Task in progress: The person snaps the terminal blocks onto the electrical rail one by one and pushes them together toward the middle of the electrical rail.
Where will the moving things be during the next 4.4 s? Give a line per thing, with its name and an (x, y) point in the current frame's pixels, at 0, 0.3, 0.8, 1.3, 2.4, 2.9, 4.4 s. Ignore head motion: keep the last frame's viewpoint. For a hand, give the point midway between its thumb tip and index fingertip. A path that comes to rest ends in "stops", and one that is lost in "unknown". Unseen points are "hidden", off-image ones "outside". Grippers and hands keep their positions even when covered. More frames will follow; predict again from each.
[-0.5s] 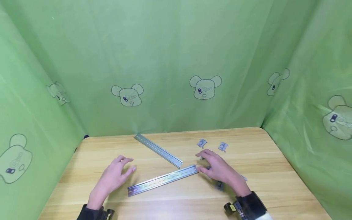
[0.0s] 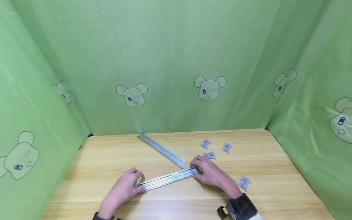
slotted metal DIN rail: (167, 179) (167, 179) (169, 181) (176, 184) stops
gray terminal block: (223, 186) (223, 186) (223, 186) (223, 186) (223, 186) (223, 183) (214, 181)
left hand: (154, 182) (153, 186) (154, 185) (160, 186) stops
right hand: (200, 170) (200, 172) (200, 176) (207, 182) (230, 176) (227, 184) (221, 179)

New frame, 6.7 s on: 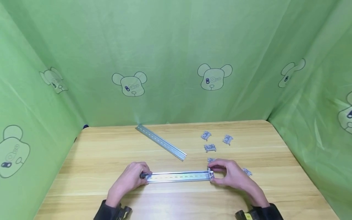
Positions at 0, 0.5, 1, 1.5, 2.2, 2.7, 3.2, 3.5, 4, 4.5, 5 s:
gray terminal block: (210, 174) (204, 175) (195, 176) (181, 177) (170, 177) stops
gray terminal block: (212, 161) (212, 161) (212, 161) (212, 161) (212, 161) (212, 161) (212, 161) (212, 164) (212, 165) (215, 164) (216, 171)
right hand: (218, 172) (212, 174) (202, 174) (189, 175) (178, 175) (179, 173) (210, 159) (216, 161) (217, 163) (219, 162) (223, 170)

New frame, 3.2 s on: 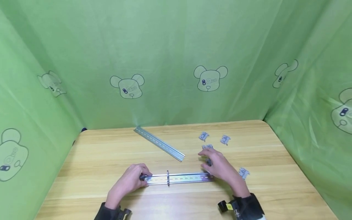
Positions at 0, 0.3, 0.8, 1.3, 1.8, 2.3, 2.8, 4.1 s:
gray terminal block: (210, 163) (209, 163) (210, 164) (212, 163) (213, 170) (215, 175) (215, 175) (189, 177)
right hand: (207, 159) (214, 161) (215, 163) (217, 162) (221, 169) (223, 174) (222, 175) (197, 176)

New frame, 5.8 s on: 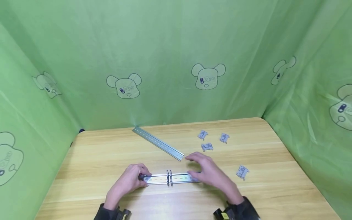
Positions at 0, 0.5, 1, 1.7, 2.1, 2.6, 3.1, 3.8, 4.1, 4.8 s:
gray terminal block: (242, 172) (242, 171) (241, 169) (237, 167) (233, 165) (217, 171) (213, 172) (214, 174) (211, 175) (201, 175)
right hand: (195, 165) (233, 162) (244, 168) (241, 165) (235, 163) (223, 168) (222, 171) (221, 173) (218, 174) (209, 174)

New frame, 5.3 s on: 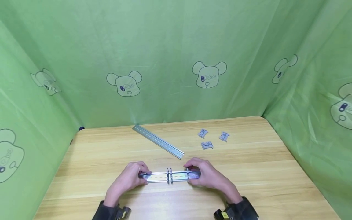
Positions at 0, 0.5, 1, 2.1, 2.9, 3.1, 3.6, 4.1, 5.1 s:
slotted metal DIN rail: (177, 176) (177, 176) (177, 176) (177, 176) (177, 177) (176, 176) (166, 174) (160, 169) (157, 168)
gray terminal block: (168, 176) (168, 176) (168, 176) (169, 176) (172, 175) (172, 175) (161, 173) (156, 169) (153, 167)
gray terminal block: (171, 176) (171, 176) (171, 176) (171, 176) (173, 175) (173, 175) (163, 173) (157, 169) (155, 167)
gray terminal block: (188, 175) (180, 175) (174, 175) (173, 176) (175, 175) (175, 175) (165, 173) (159, 169) (156, 167)
left hand: (159, 177) (159, 177) (159, 176) (159, 177) (159, 177) (158, 177) (149, 174) (144, 170) (141, 167)
right hand: (195, 174) (187, 173) (181, 173) (176, 174) (191, 170) (208, 171) (202, 171) (196, 168) (192, 161)

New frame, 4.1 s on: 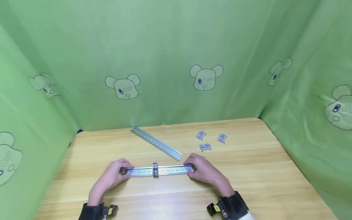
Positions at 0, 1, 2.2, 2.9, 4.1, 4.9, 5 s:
slotted metal DIN rail: (157, 144) (157, 144) (157, 145) (158, 147) (175, 189) stops
left hand: (142, 172) (139, 169) (148, 135) (144, 143) (154, 191) stops
right hand: (195, 169) (190, 163) (183, 155) (190, 154) (210, 185) (213, 168) (216, 157)

